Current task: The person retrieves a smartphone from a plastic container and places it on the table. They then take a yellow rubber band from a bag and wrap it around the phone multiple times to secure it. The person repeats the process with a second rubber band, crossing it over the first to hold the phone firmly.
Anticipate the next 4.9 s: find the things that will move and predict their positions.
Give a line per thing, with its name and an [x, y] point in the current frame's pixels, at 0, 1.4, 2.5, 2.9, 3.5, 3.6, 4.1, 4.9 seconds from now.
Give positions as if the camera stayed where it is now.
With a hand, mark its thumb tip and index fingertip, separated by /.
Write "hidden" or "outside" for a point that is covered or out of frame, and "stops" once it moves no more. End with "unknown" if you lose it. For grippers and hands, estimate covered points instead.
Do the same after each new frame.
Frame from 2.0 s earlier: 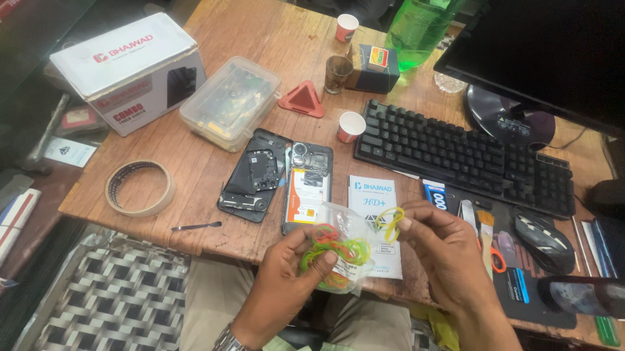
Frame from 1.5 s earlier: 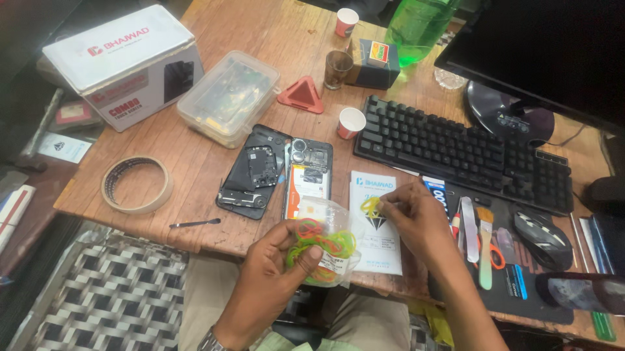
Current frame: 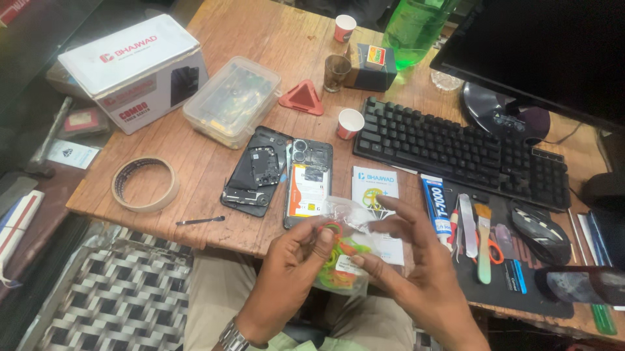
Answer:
clear bag of colorful rubber bands: [342, 252] [267, 83] hidden hidden hidden hidden hidden hidden
clear plastic container with lid: [232, 100] [221, 92] [226, 83] [229, 86] [230, 84] [229, 85] [230, 84] [224, 85]
left hand: [328, 232]/[344, 223] [207, 81]/[201, 66] [241, 136]/[226, 105] [247, 130]/[233, 105] [248, 129]/[238, 96] [247, 131]/[238, 102] [251, 135]/[240, 101] [240, 138]/[242, 109]
right hand: [360, 263]/[381, 205] [288, 91]/[284, 75] [273, 91]/[260, 79] [274, 91]/[271, 86] [274, 92]/[271, 86] [274, 91]/[270, 86] [275, 94]/[270, 85] [273, 106]/[269, 89]

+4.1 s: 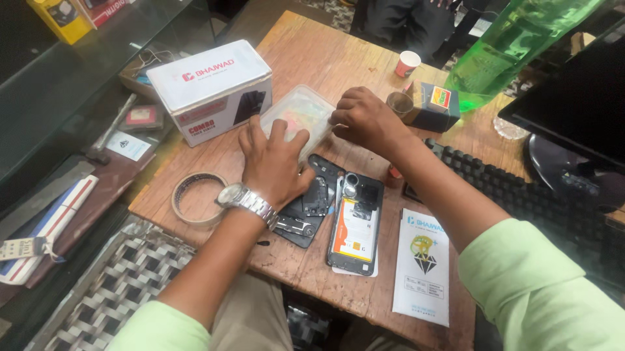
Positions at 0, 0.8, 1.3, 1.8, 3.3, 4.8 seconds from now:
smartphone with orange and white battery: [355, 223] [355, 223] [355, 223] [355, 223] [366, 227] [322, 272]
left hand: [311, 170]/[306, 137] [298, 171]/[305, 143] [295, 171]/[305, 145] [294, 172]/[303, 146] [359, 249]/[336, 219] [311, 294]/[321, 251]
right hand: [338, 132]/[335, 123] [335, 144]/[334, 128] [309, 166]/[345, 140] [312, 162]/[341, 137] [383, 258]/[393, 230] [344, 241]/[374, 178]

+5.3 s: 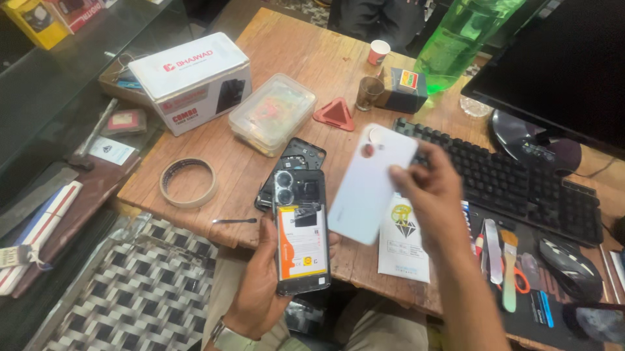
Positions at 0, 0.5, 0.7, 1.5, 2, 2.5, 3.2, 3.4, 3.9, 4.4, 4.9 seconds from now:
smartphone with orange and white battery: [301, 232] [328, 240] [334, 237] [348, 245] [347, 250] [351, 249] [379, 256] [381, 258] [384, 273] [379, 280] [379, 290]
white phone back cover: [371, 183] [453, 231] [452, 273] [383, 259] [374, 250] [379, 249] [387, 255] [386, 257] [387, 272] [382, 279] [381, 288]
left hand: [261, 221]/[309, 212] [293, 225]/[327, 208] [299, 220]/[340, 207] [333, 236]/[353, 209] [336, 238]/[359, 214] [341, 234]/[365, 210] [364, 233]/[376, 213] [369, 236]/[377, 210] [377, 245]/[384, 218] [365, 235]/[380, 223] [365, 248]/[376, 241]
right hand: [390, 172]/[399, 145] [473, 202]/[478, 182] [461, 243]/[458, 226] [353, 268]/[382, 229] [348, 261]/[369, 226] [350, 262]/[372, 224] [356, 266]/[381, 223] [360, 272]/[385, 225] [391, 238]/[411, 207] [385, 243]/[397, 215] [385, 253]/[392, 220]

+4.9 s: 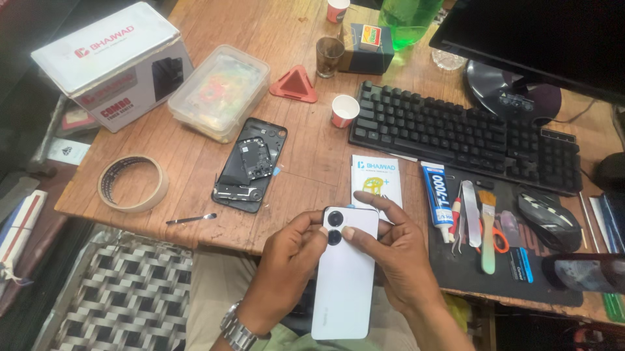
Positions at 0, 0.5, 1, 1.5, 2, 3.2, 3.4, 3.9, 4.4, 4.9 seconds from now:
smartphone with orange and white battery: [346, 273] [346, 276] [353, 274] [357, 258] [351, 222] [350, 244] [345, 250] [346, 260] [347, 262] [346, 265]
white phone back cover: [346, 273] [346, 276] [353, 274] [360, 258] [351, 222] [350, 244] [345, 250] [346, 260] [347, 262] [346, 265]
left hand: [324, 233]/[338, 222] [323, 245]/[333, 226] [323, 246]/[332, 222] [332, 248]/[353, 236] [327, 209]/[353, 196] [341, 210]/[345, 208] [339, 219]/[343, 212] [343, 227]/[346, 222] [343, 228]/[344, 225] [346, 228]/[347, 231]
right hand: [347, 235]/[355, 197] [348, 233]/[353, 202] [360, 222]/[363, 205] [379, 203]/[376, 197] [369, 173]/[375, 170] [354, 195]/[364, 185] [361, 203]/[360, 186] [364, 209]/[358, 192] [366, 214]/[358, 194] [365, 218]/[356, 197]

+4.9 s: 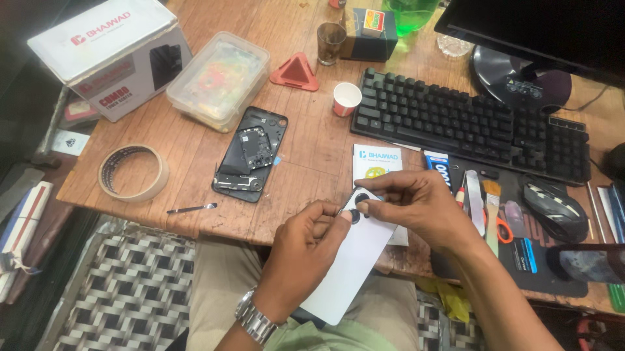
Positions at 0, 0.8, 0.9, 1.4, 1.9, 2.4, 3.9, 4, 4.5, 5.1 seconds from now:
smartphone with orange and white battery: [348, 255] [343, 270] [341, 275] [345, 283] [349, 273] [351, 276] [360, 204] [355, 196] [343, 206] [363, 233]
white phone back cover: [348, 255] [343, 270] [341, 275] [345, 283] [349, 273] [351, 276] [360, 204] [355, 196] [343, 206] [363, 233]
left hand: [347, 218]/[348, 221] [344, 222]/[347, 222] [342, 224]/[345, 226] [337, 234]/[339, 240] [334, 230]/[339, 234] [330, 232]/[340, 215] [345, 241]/[349, 213] [338, 235]/[343, 208] [333, 220]/[333, 198] [354, 235]/[363, 214]
right hand: [367, 208]/[358, 187] [361, 223]/[350, 200] [361, 228]/[349, 203] [353, 231]/[343, 212] [362, 230]/[357, 210] [363, 232]/[358, 208] [377, 208]/[367, 201] [368, 217]/[361, 205] [364, 243]/[358, 224] [381, 205]/[389, 176]

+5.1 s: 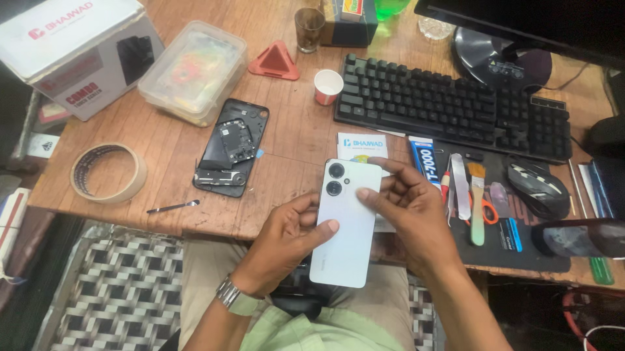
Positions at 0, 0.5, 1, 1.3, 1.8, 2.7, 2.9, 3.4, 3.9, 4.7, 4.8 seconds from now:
smartphone with orange and white battery: [346, 223] [348, 224] [352, 228] [352, 229] [354, 224] [345, 235] [343, 239] stops
white phone back cover: [346, 223] [348, 224] [352, 228] [352, 229] [354, 224] [345, 235] [343, 239] stops
left hand: [335, 226]/[345, 204] [340, 228]/[346, 204] [345, 231]/[350, 205] [345, 232]/[350, 205] [345, 229]/[345, 207] [342, 209]/[340, 211] [342, 207]/[341, 206] [341, 209]/[342, 206] [340, 206]/[345, 200] [327, 193]/[333, 199] [324, 189]/[330, 191]
right hand: [363, 194]/[371, 163] [377, 184]/[377, 173] [370, 178]/[381, 177] [369, 177]/[379, 176] [363, 183]/[365, 166] [352, 189]/[356, 174] [351, 193]/[353, 178] [353, 197]/[356, 182] stops

